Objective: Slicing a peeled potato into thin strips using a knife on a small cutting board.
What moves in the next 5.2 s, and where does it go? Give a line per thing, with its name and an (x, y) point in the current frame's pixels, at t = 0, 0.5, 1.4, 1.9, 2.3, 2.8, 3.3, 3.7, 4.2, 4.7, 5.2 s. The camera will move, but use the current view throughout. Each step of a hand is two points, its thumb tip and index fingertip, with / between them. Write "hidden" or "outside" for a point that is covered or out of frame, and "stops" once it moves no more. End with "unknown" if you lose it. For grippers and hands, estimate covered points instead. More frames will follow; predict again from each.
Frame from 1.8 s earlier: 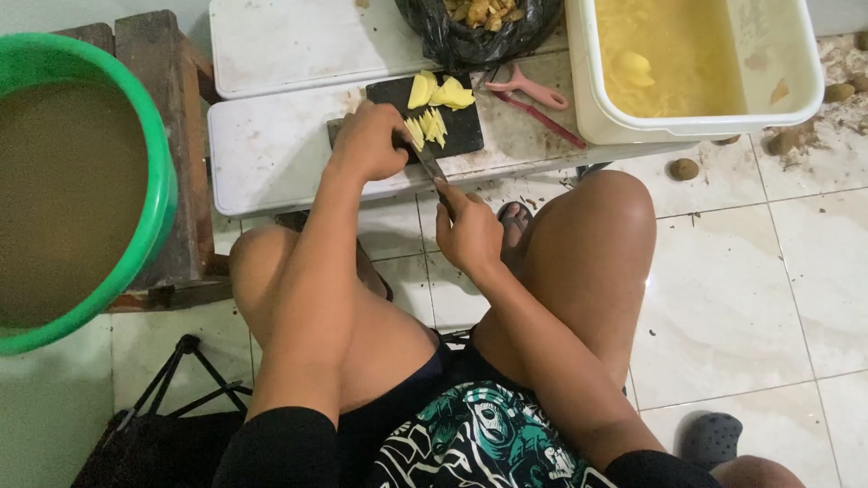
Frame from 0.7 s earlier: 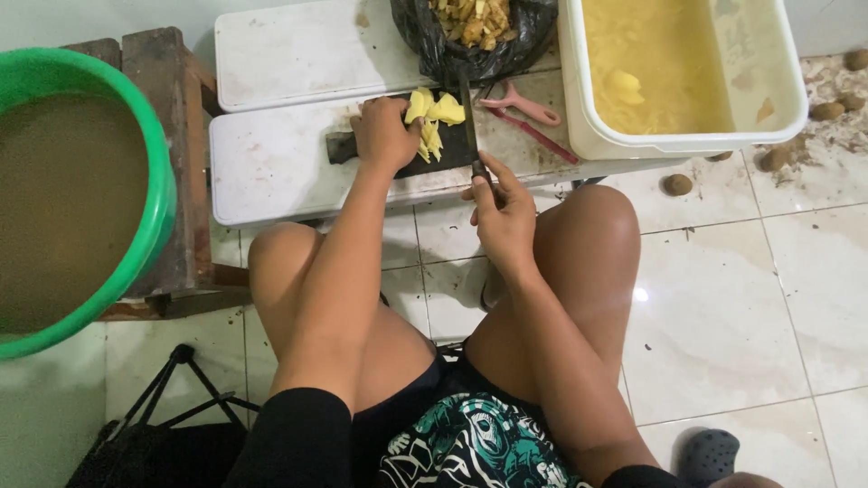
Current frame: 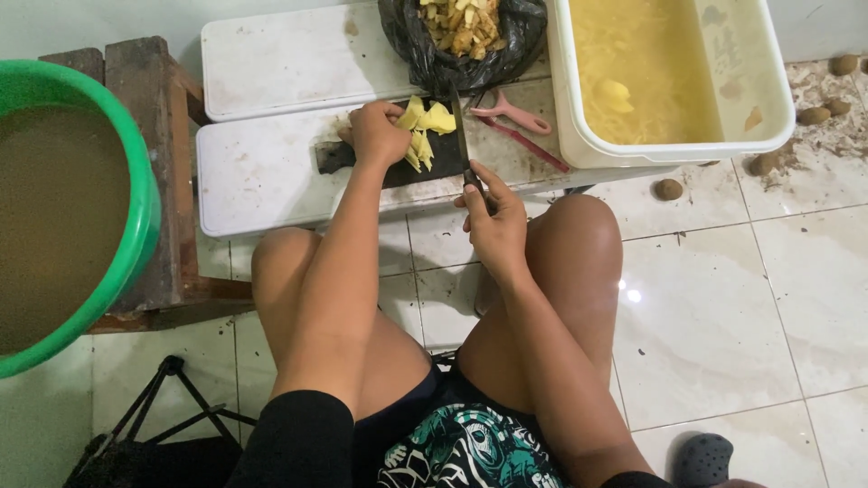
kitchen knife with dark handle: (462, 144) (435, 154) (400, 186) (398, 189) (399, 191) (397, 189) (421, 195) (399, 194) (397, 193) (396, 191) (407, 195)
stack of peeled potato slices: (408, 117) (381, 126) (381, 157) (384, 160) stops
left hand: (403, 135)/(402, 118) (362, 124)/(395, 126) (376, 160)/(379, 162) (375, 160)/(370, 172) (377, 162)/(374, 171) (377, 162)/(376, 173) (378, 160)/(381, 167) (375, 164)/(379, 165) (372, 160)/(379, 160) (373, 163)/(376, 167) (374, 164)/(378, 172)
right hand: (474, 188)/(472, 163) (446, 193)/(445, 167) (415, 218)/(410, 197) (411, 225)/(406, 204) (410, 222)/(405, 204) (411, 224)/(407, 206) (431, 233)/(428, 213) (409, 229)/(404, 209) (408, 227)/(403, 205) (406, 225)/(403, 202) (415, 229)/(413, 207)

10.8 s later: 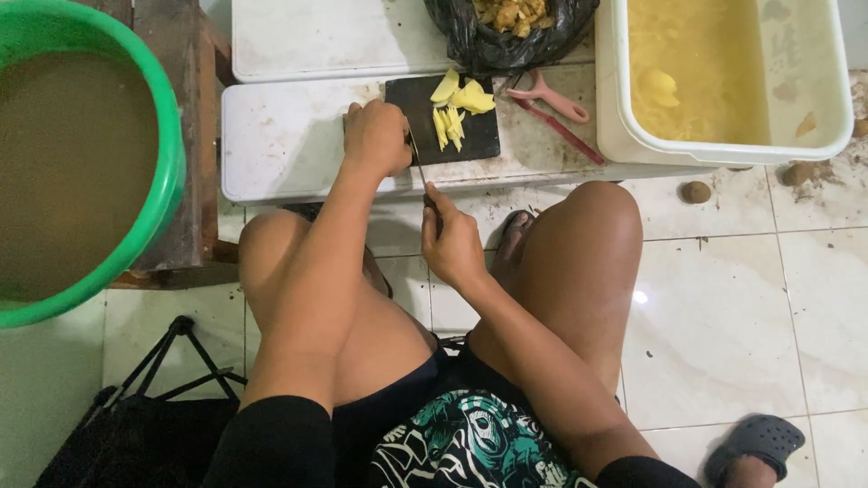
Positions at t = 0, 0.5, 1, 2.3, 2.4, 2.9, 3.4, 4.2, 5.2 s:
kitchen knife with dark handle: (422, 172) (421, 170) (439, 171) (420, 174) (421, 173) (423, 170) (441, 161) (444, 169) (475, 162)
stack of peeled potato slices: (410, 142) (411, 140) (411, 145) (406, 138) (407, 136) (408, 135) (425, 127) (437, 127) hidden
left hand: (397, 145)/(398, 152) (398, 144)/(399, 153) (400, 144)/(402, 148) (392, 141)/(396, 152) (394, 142)/(395, 153) (385, 132)/(392, 135) (408, 135)/(417, 131) (428, 142)/(427, 137) (413, 75)/(433, 78)
right hand: (430, 215)/(427, 189) (430, 210)/(428, 186) (446, 212)/(445, 189) (429, 214)/(427, 189) (433, 215)/(429, 193) (439, 217)/(435, 195) (452, 206)/(448, 178) (449, 206)/(444, 177) (486, 201)/(480, 168)

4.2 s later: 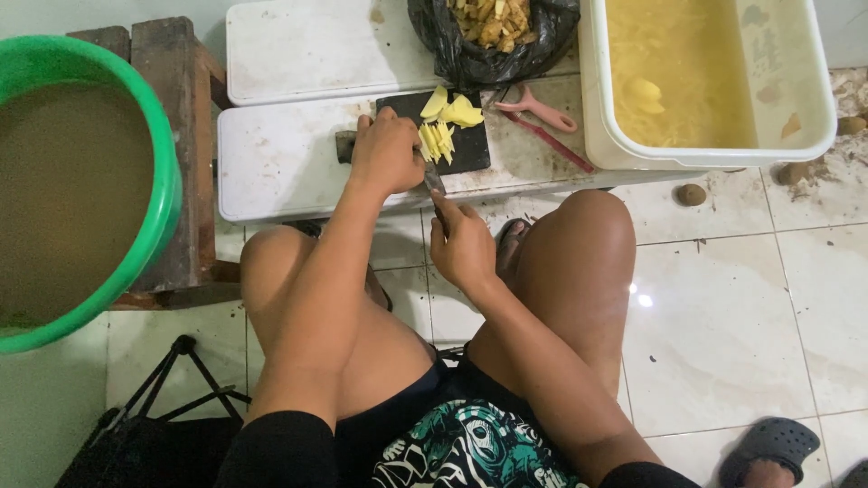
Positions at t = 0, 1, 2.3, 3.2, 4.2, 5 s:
kitchen knife with dark handle: (434, 183) (463, 176) (500, 157) (438, 183) (425, 184) (425, 185)
stack of peeled potato slices: (434, 104) (433, 102) (401, 108) (388, 138) (408, 152) (410, 155)
left hand: (418, 157)/(417, 152) (401, 93)/(421, 96) (398, 100)/(399, 100) (378, 141)/(373, 143) (396, 151)/(394, 167) (397, 151)/(392, 165)
right hand: (440, 219)/(435, 191) (475, 213)/(468, 182) (504, 185)/(504, 154) (456, 214)/(449, 193) (437, 217)/(433, 193) (435, 222)/(429, 198)

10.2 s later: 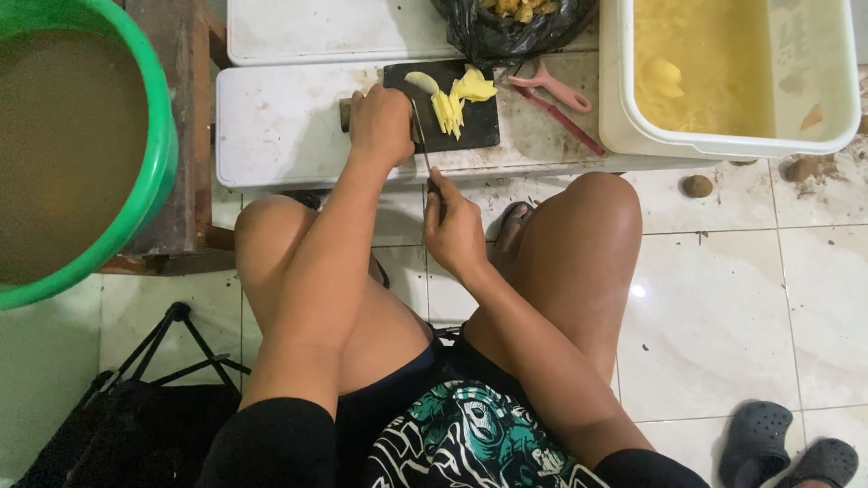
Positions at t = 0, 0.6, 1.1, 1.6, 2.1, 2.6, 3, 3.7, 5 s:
right hand: (434, 197)/(434, 170) (431, 194)/(430, 168) (440, 198)/(441, 172) (430, 199)/(430, 172) (433, 203)/(435, 178) (428, 203)/(430, 178) (425, 202)/(427, 175) (433, 200)/(434, 173) (452, 194)/(448, 171)

